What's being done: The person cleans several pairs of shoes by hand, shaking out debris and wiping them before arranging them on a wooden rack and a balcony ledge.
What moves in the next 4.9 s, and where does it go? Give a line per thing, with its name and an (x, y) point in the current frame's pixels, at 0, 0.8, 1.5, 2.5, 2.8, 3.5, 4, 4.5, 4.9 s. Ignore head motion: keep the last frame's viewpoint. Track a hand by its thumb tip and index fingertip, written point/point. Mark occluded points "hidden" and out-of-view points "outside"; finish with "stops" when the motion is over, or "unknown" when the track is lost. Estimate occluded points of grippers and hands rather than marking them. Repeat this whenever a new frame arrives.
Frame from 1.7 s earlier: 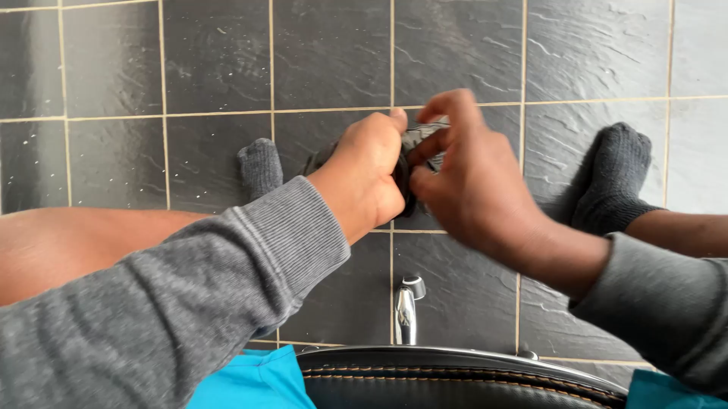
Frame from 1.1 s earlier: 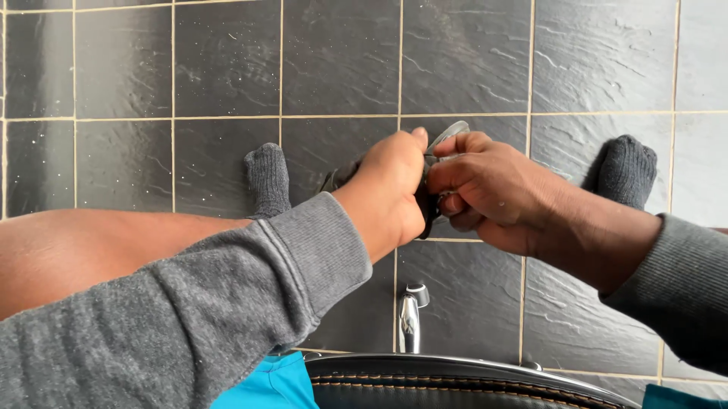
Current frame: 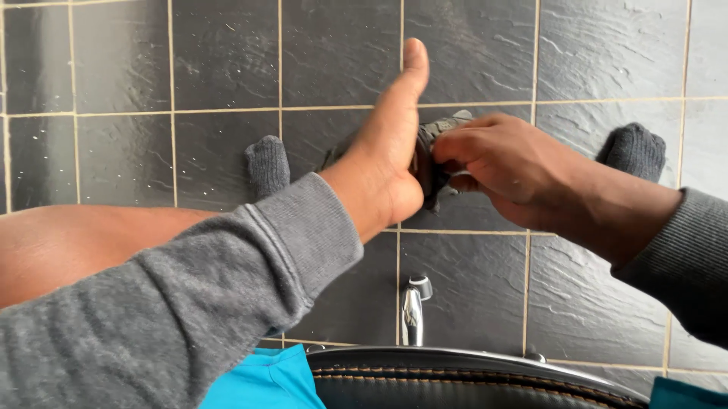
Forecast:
olive-gray sneaker with black laces: (425, 161) (440, 157) (433, 157) (434, 156) (433, 160) (429, 165) (426, 166) (429, 172) (430, 174)
left hand: (410, 47)/(413, 98) (430, 98)/(449, 135) (431, 114)/(430, 128) (435, 86)/(460, 113) (434, 88)/(438, 120) (440, 99)/(452, 130) (428, 95)/(430, 123) (431, 108)/(449, 131) (428, 108)/(431, 142)
right hand: (442, 170)/(438, 191) (428, 156)/(414, 175) (438, 156)/(452, 162) (442, 146)/(449, 140) (446, 147)/(444, 136) (440, 170)/(434, 166) (435, 173)/(446, 139) (440, 175)/(439, 149) (431, 157)/(438, 150)

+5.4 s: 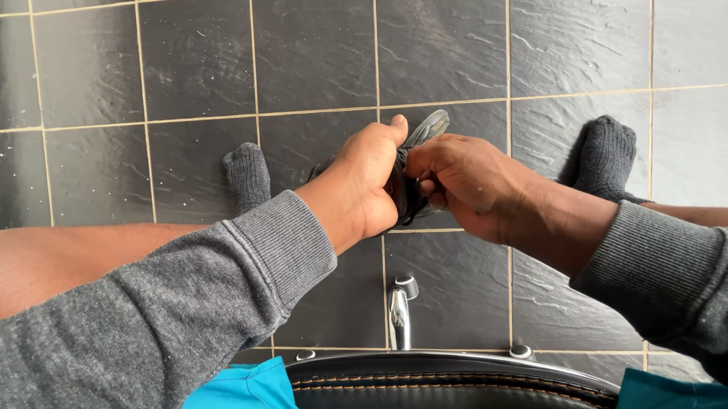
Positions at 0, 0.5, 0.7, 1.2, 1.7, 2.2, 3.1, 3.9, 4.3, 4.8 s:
olive-gray sneaker with black laces: (403, 184) (402, 183) (404, 176) (398, 178) (397, 176) (399, 179) (408, 177) (404, 165) (412, 156) (406, 179)
left hand: (400, 115)/(413, 140) (399, 117)/(410, 143) (411, 107)/(427, 132) (412, 119)/(415, 143) (397, 107)/(383, 140) (388, 103)/(411, 132) (396, 99)/(409, 136) (386, 86)/(416, 118) (403, 98)/(426, 122) (393, 119)/(426, 141)
right hand: (411, 163)/(407, 167) (409, 164)/(408, 164) (416, 156)/(412, 165) (403, 161)/(399, 154) (404, 164)/(409, 156) (405, 164)/(408, 158) (410, 150)/(417, 149) (410, 134)/(393, 159) (420, 139)/(395, 147) (405, 178)/(414, 164)

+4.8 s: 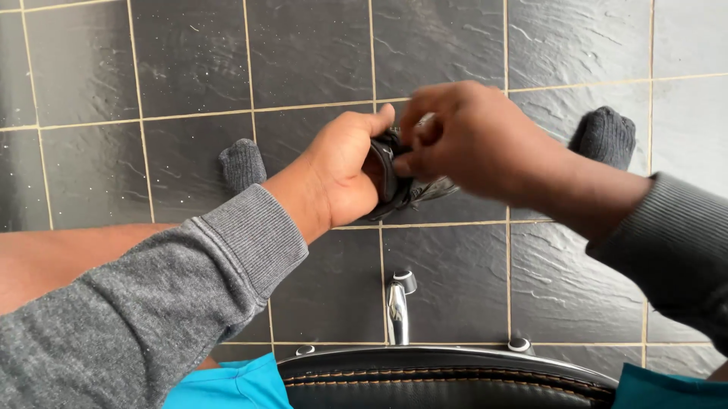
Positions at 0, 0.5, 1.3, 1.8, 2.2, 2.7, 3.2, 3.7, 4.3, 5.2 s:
olive-gray sneaker with black laces: (403, 168) (432, 192) (510, 185) (524, 177) stops
olive-gray sneaker with black laces: (432, 121) (432, 121) (440, 150) (435, 142) (428, 130) (482, 140) (606, 143) (555, 142) (473, 128) (464, 169)
left hand: (388, 105)/(423, 128) (415, 118)/(447, 152) (407, 181)/(395, 201) (391, 172)/(390, 201) (395, 166)/(396, 192) (428, 153)/(433, 173) (394, 81)/(424, 110) (424, 130)/(425, 139) (379, 139)/(387, 140) (383, 127)/(401, 133)
right hand: (401, 166)/(411, 152) (439, 180)/(445, 182) (501, 199)/(503, 189) (426, 213)/(430, 213) (430, 162)/(421, 161) (446, 163)/(434, 162) (481, 139)/(437, 122) (447, 140)/(419, 125) (404, 147)/(396, 150) (396, 152)/(397, 141)

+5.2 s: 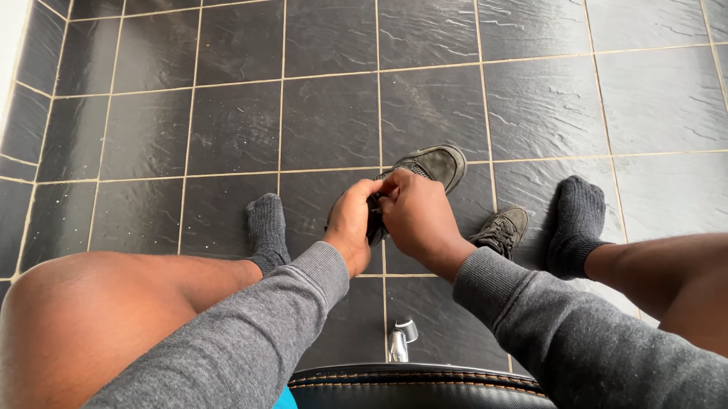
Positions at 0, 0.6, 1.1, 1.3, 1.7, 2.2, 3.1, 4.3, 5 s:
left hand: (375, 181)/(390, 187) (357, 177)/(384, 190) (365, 179)/(381, 184) (376, 169)/(394, 185) (370, 171)/(394, 177) (377, 176)/(387, 187) (372, 177)/(388, 185) (370, 181)/(386, 189) (382, 170)/(394, 184)
right hand: (384, 198)/(386, 191) (372, 208)/(367, 212) (371, 220)/(377, 225) (379, 228)/(385, 226) (407, 198)/(415, 194) (403, 215)/(406, 210) (393, 207)/(410, 188) (387, 217)/(393, 208) (405, 222)/(382, 213)

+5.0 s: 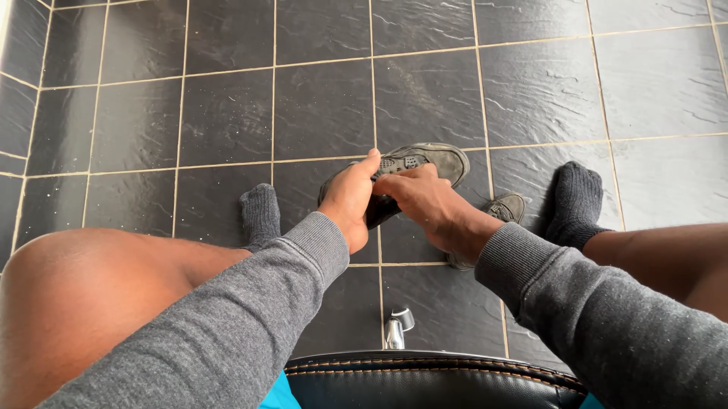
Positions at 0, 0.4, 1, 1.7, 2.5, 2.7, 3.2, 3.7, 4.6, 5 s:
olive-gray sneaker with black laces: (394, 176) (403, 170) (381, 181) (390, 179) (394, 187) (384, 181) (394, 181) (397, 186) (399, 173) (416, 159)
left hand: (373, 151)/(387, 166) (372, 151)/(395, 166) (360, 159)/(371, 172) (366, 152)/(382, 168) (368, 157)/(389, 179) (358, 153)/(375, 170) (361, 156)/(374, 171) (373, 162)/(393, 172) (362, 150)/(389, 164) (368, 130)/(408, 162)
right hand: (398, 204)/(375, 195) (390, 200)/(374, 192) (381, 189)/(381, 194) (368, 183)/(378, 202) (386, 205)/(374, 206) (371, 201)/(373, 195) (375, 198)/(384, 178) (373, 207)/(381, 184) (394, 188)/(392, 184) (364, 172)/(390, 203)

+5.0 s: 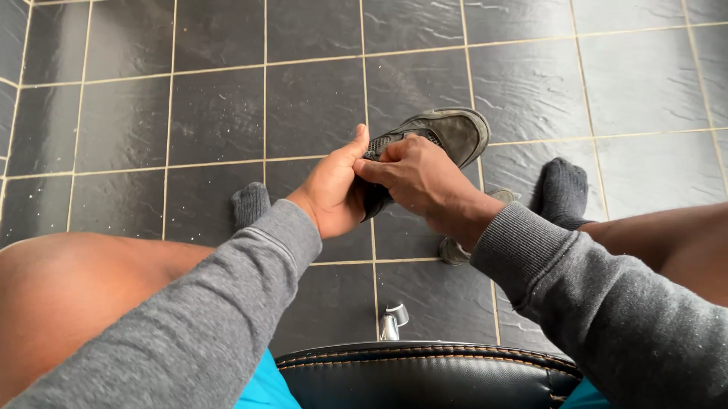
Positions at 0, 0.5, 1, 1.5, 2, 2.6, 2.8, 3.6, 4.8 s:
olive-gray sneaker with black laces: (407, 152) (398, 156) (391, 154) (384, 168) (389, 171) (411, 168) (405, 164) (385, 177) (387, 180)
left hand: (361, 124)/(400, 156) (358, 139)/(384, 149) (358, 135)/(386, 147) (354, 142)/(381, 162) (372, 145)/(384, 167) (368, 142)/(404, 166) (369, 147)/(390, 157) (372, 148)/(389, 160) (347, 107)/(400, 149)
right hand: (357, 165)/(383, 195) (405, 174)/(397, 176) (387, 155)/(399, 150) (386, 178)/(385, 177) (387, 183)/(391, 191) (377, 171)/(375, 193) (388, 177)/(391, 191) (399, 172)/(404, 163) (377, 188)/(394, 171)

